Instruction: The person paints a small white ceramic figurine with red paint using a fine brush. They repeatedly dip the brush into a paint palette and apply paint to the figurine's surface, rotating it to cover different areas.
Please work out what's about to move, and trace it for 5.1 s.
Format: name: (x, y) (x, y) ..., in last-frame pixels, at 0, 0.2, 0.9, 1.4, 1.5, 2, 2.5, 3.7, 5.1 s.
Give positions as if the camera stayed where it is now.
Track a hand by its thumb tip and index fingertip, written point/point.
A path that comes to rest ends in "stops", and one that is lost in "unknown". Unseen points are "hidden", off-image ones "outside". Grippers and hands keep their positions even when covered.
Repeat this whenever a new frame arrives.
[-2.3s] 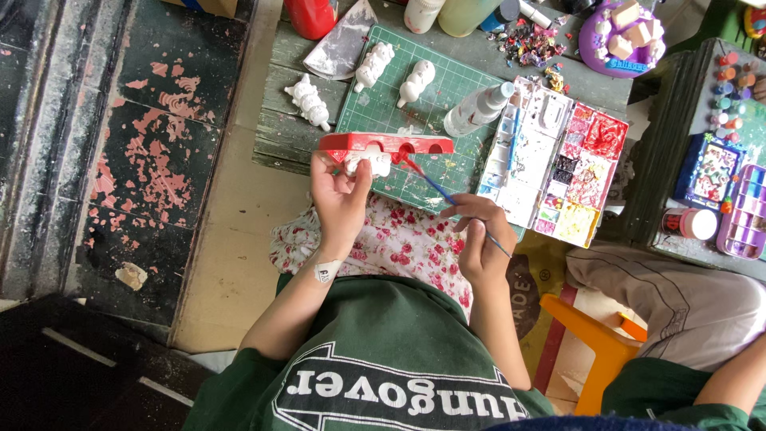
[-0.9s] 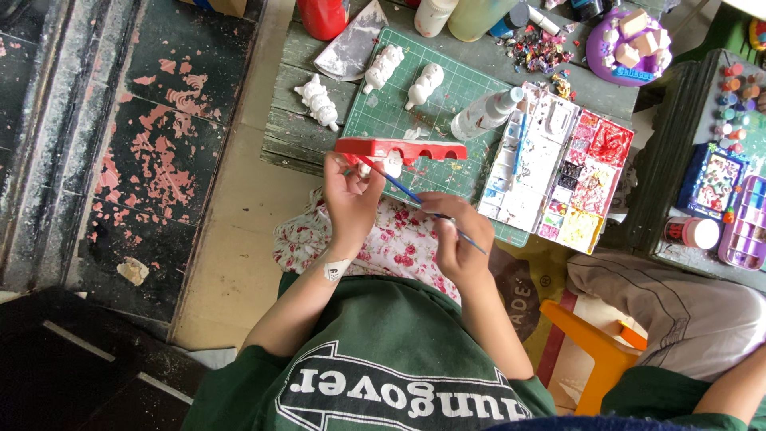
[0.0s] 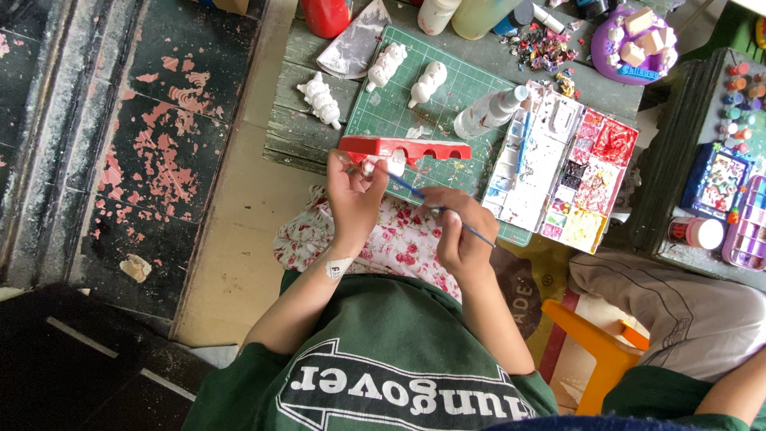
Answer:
red and white ceramic figurine: (401, 152) (402, 151) (400, 152) (400, 152) (400, 152) (395, 148) (376, 141) (374, 122) (378, 121)
blue paintbrush with red-stained tip: (429, 199) (424, 197) (432, 199) (433, 205) (440, 199) (467, 183) (568, 159) outside hidden
left hand: (385, 162)/(364, 150) (385, 161)/(366, 152) (384, 161)/(363, 151) (383, 163)/(364, 152) (384, 163)/(363, 150) (381, 158)/(362, 143) (365, 145)/(346, 127) (362, 128)/(347, 109) (365, 127)/(351, 110)
right hand: (452, 203)/(432, 202) (447, 202)/(427, 198) (452, 204)/(435, 202) (452, 205)/(433, 205) (469, 200)/(446, 199) (542, 187)/(514, 191) (619, 157)/(582, 160) outside outside

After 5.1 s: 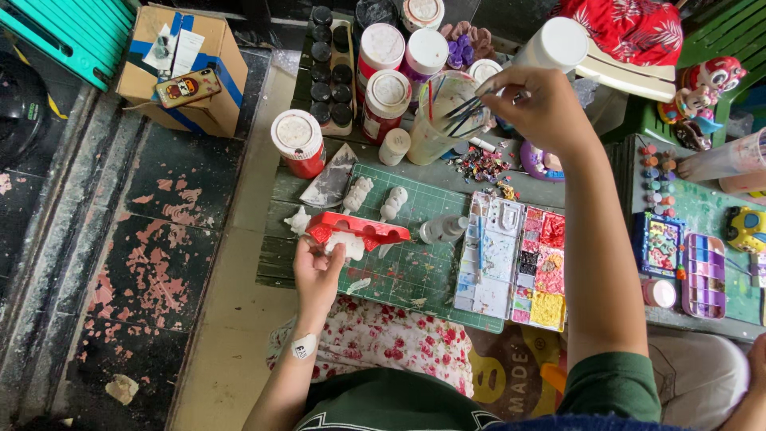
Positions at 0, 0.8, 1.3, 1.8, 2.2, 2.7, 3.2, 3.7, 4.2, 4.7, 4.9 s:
red and white ceramic figurine: (356, 232) (355, 234) (351, 229) (361, 243) (378, 257) (394, 264) (388, 264) (385, 262) (403, 270) (447, 272) (463, 273)
fine green and blue paintbrush: (485, 98) (518, 71) (515, 112) (516, 315) (475, 306) (556, 304) (547, 313) (540, 335) (490, 343) (511, 337) (518, 341)
left hand: (345, 239)/(331, 226) (344, 238)/(330, 223) (340, 238)/(325, 225) (350, 257)/(333, 244) (368, 269)/(347, 255) (382, 278)/(367, 257) (375, 277)/(359, 255) (374, 276)/(357, 256) (386, 281)/(369, 260) (427, 282)/(410, 265) (443, 281)/(426, 268)
right hand: (487, 100)/(491, 92) (564, 26)/(569, 27) (525, 101)/(523, 100) (535, 320)/(534, 325) (495, 310)/(496, 307) (572, 306)/(561, 304) (564, 314)/(556, 313) (548, 339)/(545, 333) (504, 350)/(499, 344) (518, 340)/(511, 332) (529, 345)/(521, 338)

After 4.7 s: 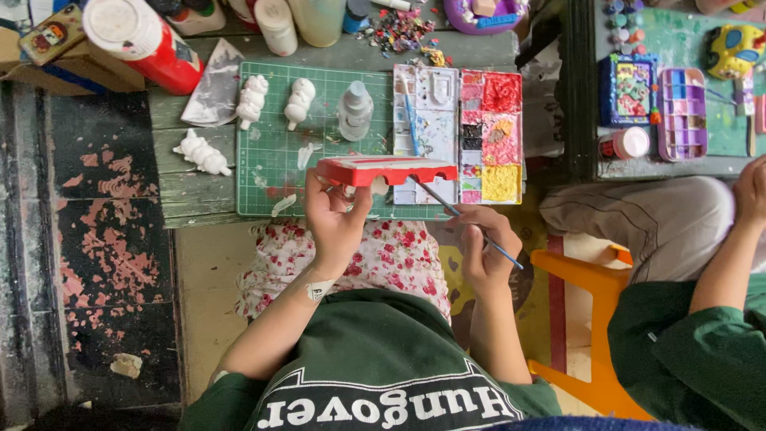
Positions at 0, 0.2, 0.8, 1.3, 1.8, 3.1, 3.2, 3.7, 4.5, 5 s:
red and white ceramic figurine: (387, 170) (405, 167) (404, 166) (401, 163) (410, 161) (451, 164) (451, 161) (433, 146) (421, 146) (408, 150)
fine green and blue paintbrush: (467, 221) (476, 225) (483, 219) (481, 218) (493, 218) (524, 235) (522, 232) (493, 215) (493, 219) (479, 219)
left hand: (369, 186)/(345, 171) (384, 181)/(363, 172) (383, 181)/(364, 166) (379, 179)/(360, 163) (391, 174)/(367, 161) (433, 169)/(398, 154) (432, 166)/(398, 151) (411, 158)/(389, 145) (400, 161)/(379, 142) (387, 162)/(366, 142)
right hand: (474, 223)/(466, 216) (487, 225)/(479, 221) (496, 222)/(486, 217) (500, 222)/(489, 220) (507, 221)/(499, 216) (530, 233)/(519, 221) (527, 230)/(518, 217) (512, 220)/(500, 210) (504, 219)/(490, 208) (497, 227)/(485, 218)

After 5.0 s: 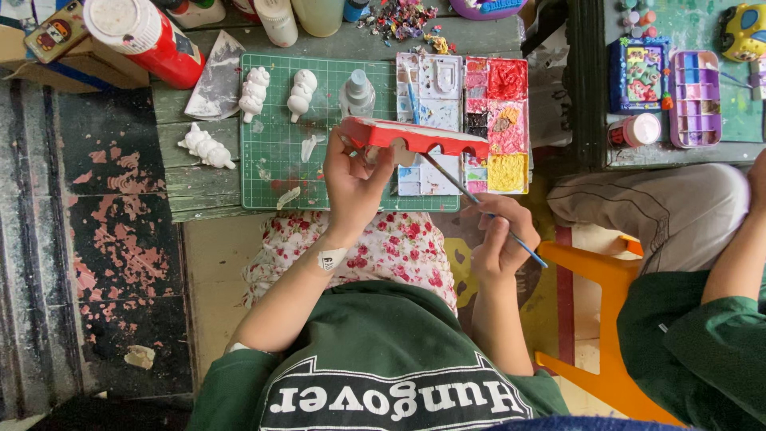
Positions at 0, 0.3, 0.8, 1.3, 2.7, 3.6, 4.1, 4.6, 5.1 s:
red and white ceramic figurine: (412, 140) (403, 144) (407, 151) (408, 150) (402, 156) (328, 157) (320, 163) stops
fine green and blue paintbrush: (485, 210) (478, 220) (431, 218) (436, 213) (441, 208) (484, 186) (476, 186) stops
left hand: (391, 153)/(370, 133) (381, 157)/(361, 139) (389, 167)/(363, 157) (390, 170)/(366, 154) (381, 172)/(359, 161) (313, 171)/(291, 161) (314, 183)/(279, 171) stops
right hand: (503, 217)/(490, 208) (500, 234)/(493, 222) (442, 211)/(432, 206) (443, 203)/(431, 198) (449, 205)/(438, 196) (516, 183)/(501, 186) (503, 179)/(489, 184) stops

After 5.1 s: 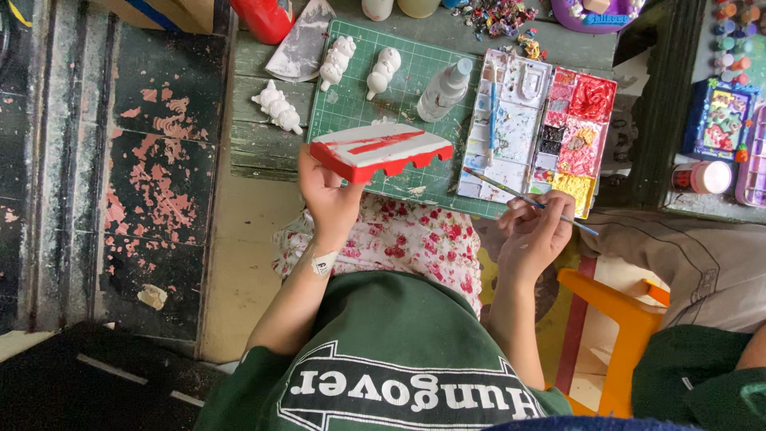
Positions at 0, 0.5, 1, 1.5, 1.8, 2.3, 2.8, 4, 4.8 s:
red and white ceramic figurine: (379, 148) (346, 136) (348, 138) (354, 138) (354, 138) (357, 139) (357, 140) (397, 147) (421, 159)
fine green and blue paintbrush: (530, 201) (539, 201) (561, 212) (552, 211) (552, 218) (532, 225) (557, 210) (579, 256) (496, 221)
left hand: (369, 167)/(338, 150) (333, 151)/(301, 125) (339, 151)/(299, 119) (343, 149)/(313, 123) (342, 153)/(312, 125) (345, 153)/(316, 126) (345, 153)/(313, 124) (383, 164)/(366, 143) (400, 174)/(382, 155)
right hand: (562, 200)/(545, 203) (570, 201)/(553, 201) (579, 213)/(574, 209) (555, 209)/(561, 205) (555, 217)/(553, 209) (537, 228)/(533, 222) (563, 206)/(547, 204) (577, 246)/(571, 239) (496, 214)/(490, 208)

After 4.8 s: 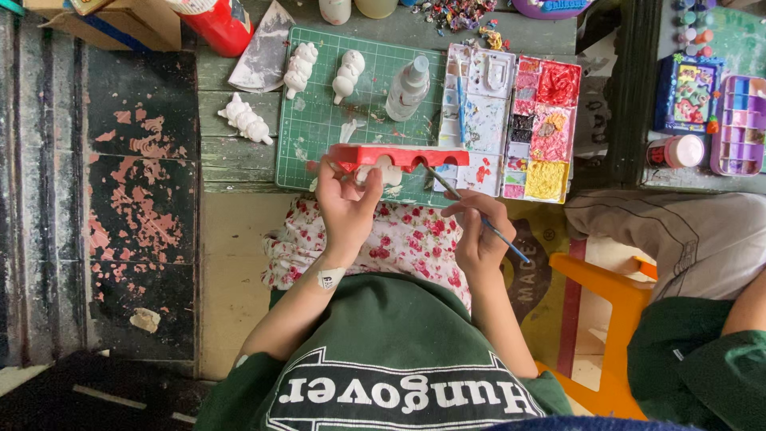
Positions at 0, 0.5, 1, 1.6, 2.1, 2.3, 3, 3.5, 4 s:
red and white ceramic figurine: (396, 158) (396, 159) (396, 158) (394, 159) (392, 157) (392, 156) (394, 156) (396, 156) (376, 149)
fine green and blue paintbrush: (476, 213) (478, 218) (476, 216) (482, 212) (473, 208) (476, 206) (475, 202) (477, 188) (540, 208)
left hand: (377, 174)/(358, 158) (378, 174)/(358, 155) (376, 173)/(355, 153) (376, 171)/(354, 156) (371, 172)/(348, 154) (372, 171)/(349, 152) (373, 172)/(349, 150) (376, 174)/(351, 153) (358, 165)/(335, 142)
right hand: (476, 207)/(469, 200) (480, 210)/(471, 206) (476, 207)/(468, 203) (475, 204)/(467, 197) (475, 203)/(466, 195) (474, 200)/(468, 192) (476, 199)/(468, 193) (497, 184)/(486, 186) (551, 207)/(547, 206)

